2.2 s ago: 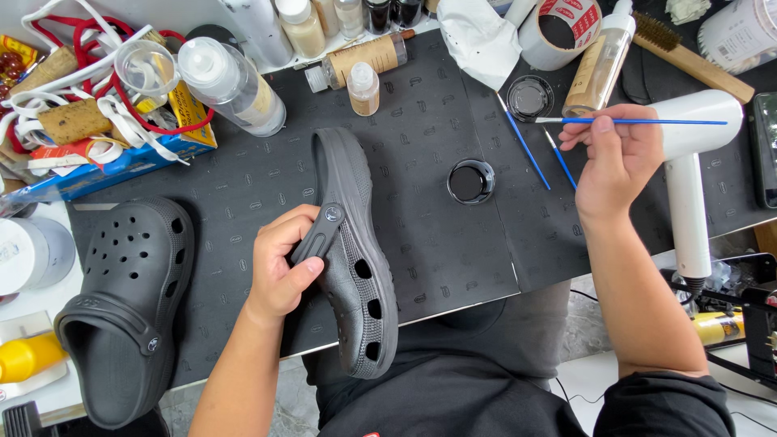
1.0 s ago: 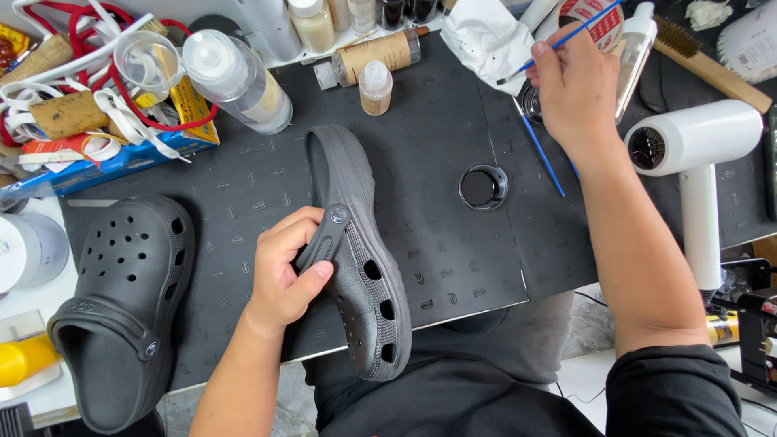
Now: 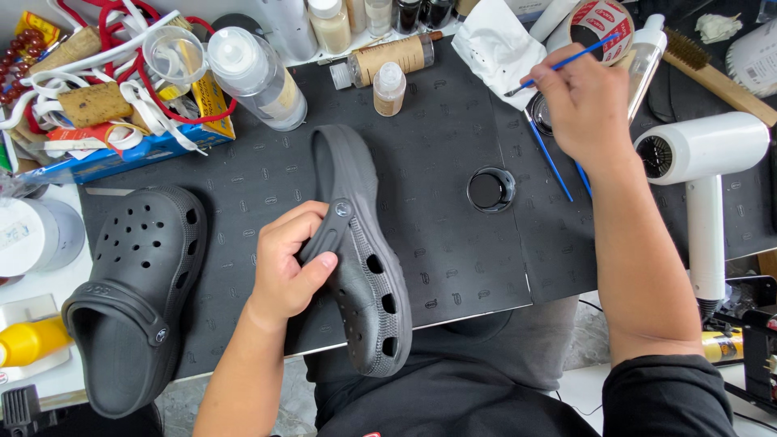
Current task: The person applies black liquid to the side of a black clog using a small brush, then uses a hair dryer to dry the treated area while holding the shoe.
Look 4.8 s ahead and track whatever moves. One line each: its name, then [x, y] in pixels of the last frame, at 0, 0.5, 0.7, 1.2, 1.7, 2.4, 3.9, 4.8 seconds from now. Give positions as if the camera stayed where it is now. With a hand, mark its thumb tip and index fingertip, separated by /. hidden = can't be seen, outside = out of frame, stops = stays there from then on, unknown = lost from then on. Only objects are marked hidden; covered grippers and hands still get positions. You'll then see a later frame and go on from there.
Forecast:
black clog: [358, 248] [350, 258] [378, 256] stops
blue flat-tipped paintbrush: [561, 64] [573, 55] [568, 59] [558, 80] [558, 81] [553, 114] [570, 89] [586, 96]
white paper tissue: [498, 49] [498, 49] [498, 49] [466, 107] [466, 116] [470, 122] [484, 124] [495, 127]
left hand: [335, 258]/[328, 246] [361, 238]/[332, 237] [381, 218]/[349, 214] [457, 144]/[464, 134] [460, 142]/[459, 122] [463, 148]/[467, 113] [482, 106]/[475, 107] [488, 105]/[508, 98]
right hand: [544, 65]/[544, 73] [552, 55]/[548, 63] [550, 56]/[545, 64] [532, 87]/[526, 90] [529, 86]/[527, 86] [531, 121]/[533, 120] [571, 78]/[561, 84] [587, 92]/[577, 100]

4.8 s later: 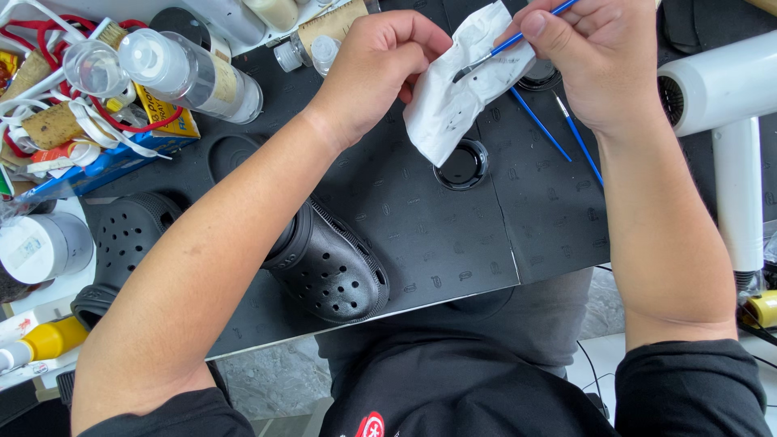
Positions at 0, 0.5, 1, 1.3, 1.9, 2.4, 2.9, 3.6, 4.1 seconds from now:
blue flat-tipped paintbrush: [534, 28] [548, 22] [549, 21] [554, 11] [562, 13] [553, 15] [560, 10] stops
white paper tissue: [461, 83] [466, 86] [465, 85] [475, 82] [475, 53] [469, 64] [460, 57] [436, 61] [434, 44]
left hand: [428, 62]/[450, 49] [460, 82]/[445, 33] [461, 70]/[429, 35] [470, 66]/[432, 42] [446, 77]/[459, 13] [425, 69]/[447, 38] [429, 74]/[448, 35] [424, 48]/[426, 24] [418, 18]/[414, 31]
right hand: [532, 23]/[526, 35] [530, 31]/[522, 42] [532, 23]/[526, 30] [550, 6]/[540, 9] [546, 15]/[533, 15] [561, 8]/[544, 6] [552, 14]/[549, 7] [552, 24]/[542, 11] [557, 22]/[548, 5]

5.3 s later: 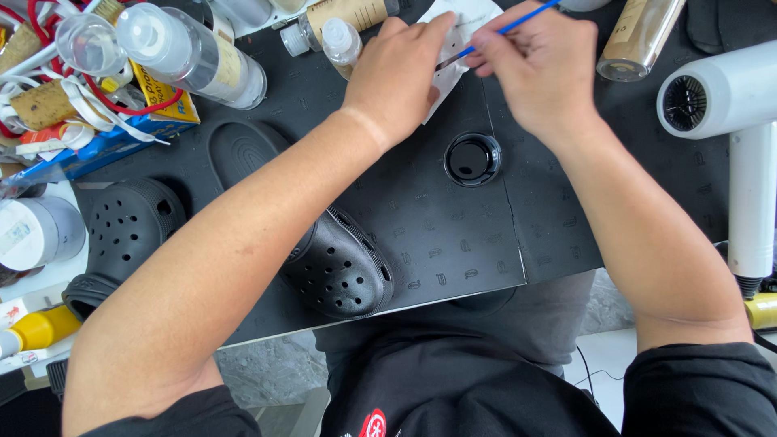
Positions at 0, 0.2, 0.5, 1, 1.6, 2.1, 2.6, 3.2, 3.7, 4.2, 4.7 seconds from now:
black clog: [323, 242] [323, 242] [323, 242] [323, 242] [323, 242] [313, 233] [325, 220] stops
blue flat-tipped paintbrush: [503, 30] [493, 36] [506, 48] [561, 4] [586, 46] [499, 138] [504, 143] [503, 136] [517, 120] [527, 126] [513, 142]
white paper tissue: [452, 46] [449, 49] [453, 42] [455, 39] [441, 60] stops
left hand: [427, 91]/[447, 16] [428, 95]/[442, 16] [428, 91]/[440, 5] [417, 78]/outside [323, 172]/[308, 163] [328, 209]/[285, 213] [291, 225]/[281, 237] [294, 225]/[290, 236] [283, 213]/[278, 240] [292, 214]/[300, 235] [288, 214]/[289, 237]
right hand: [484, 31]/[481, 37] [480, 40]/[483, 45] [481, 55]/[474, 44] outside [540, 73]/[546, 82] [470, 146]/[482, 145] [469, 148]/[483, 148] [470, 142]/[482, 148] [486, 122]/[493, 130] [486, 128]/[499, 140] [483, 138]/[494, 144]

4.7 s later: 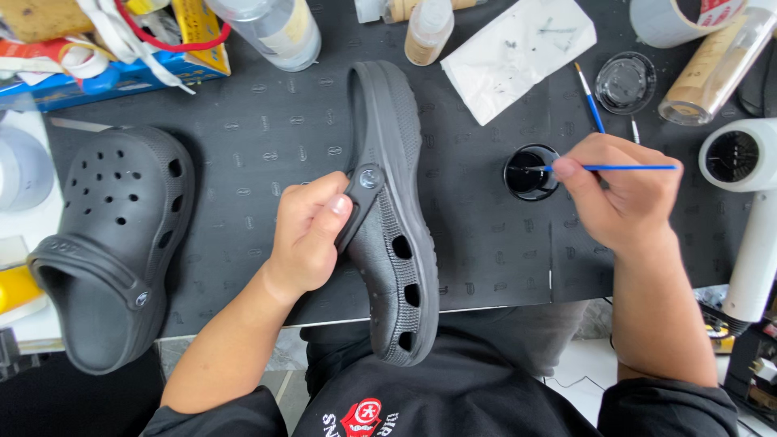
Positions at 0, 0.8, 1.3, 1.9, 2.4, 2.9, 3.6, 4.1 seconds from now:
blue flat-tipped paintbrush: [597, 168] [630, 154] [630, 156] [554, 324] [546, 353] [540, 332] [547, 312] [543, 326]
left hand: [346, 199]/[331, 223] [355, 212]/[343, 232] [355, 205]/[347, 223] [357, 206]/[345, 220] stops
right hand: [564, 156]/[574, 165] [591, 143]/[587, 156] [620, 140]/[610, 161] [538, 333]/[542, 295] [543, 361]/[528, 329] [511, 334]/[507, 323] [520, 318]/[507, 304] [535, 324]/[505, 309]

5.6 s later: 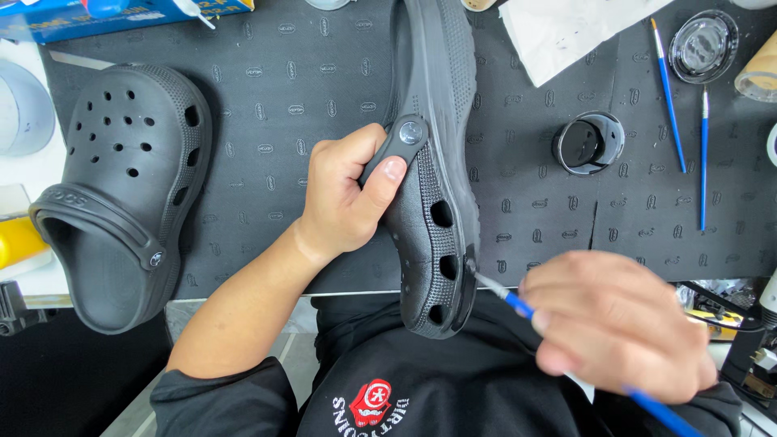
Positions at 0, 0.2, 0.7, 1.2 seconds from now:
blue flat-tipped paintbrush: [583, 356] [573, 389] [566, 404] [551, 403]
right hand: [538, 360]/[559, 316] [542, 408]/[561, 349] [517, 397]/[548, 375] [522, 401]/[548, 381]

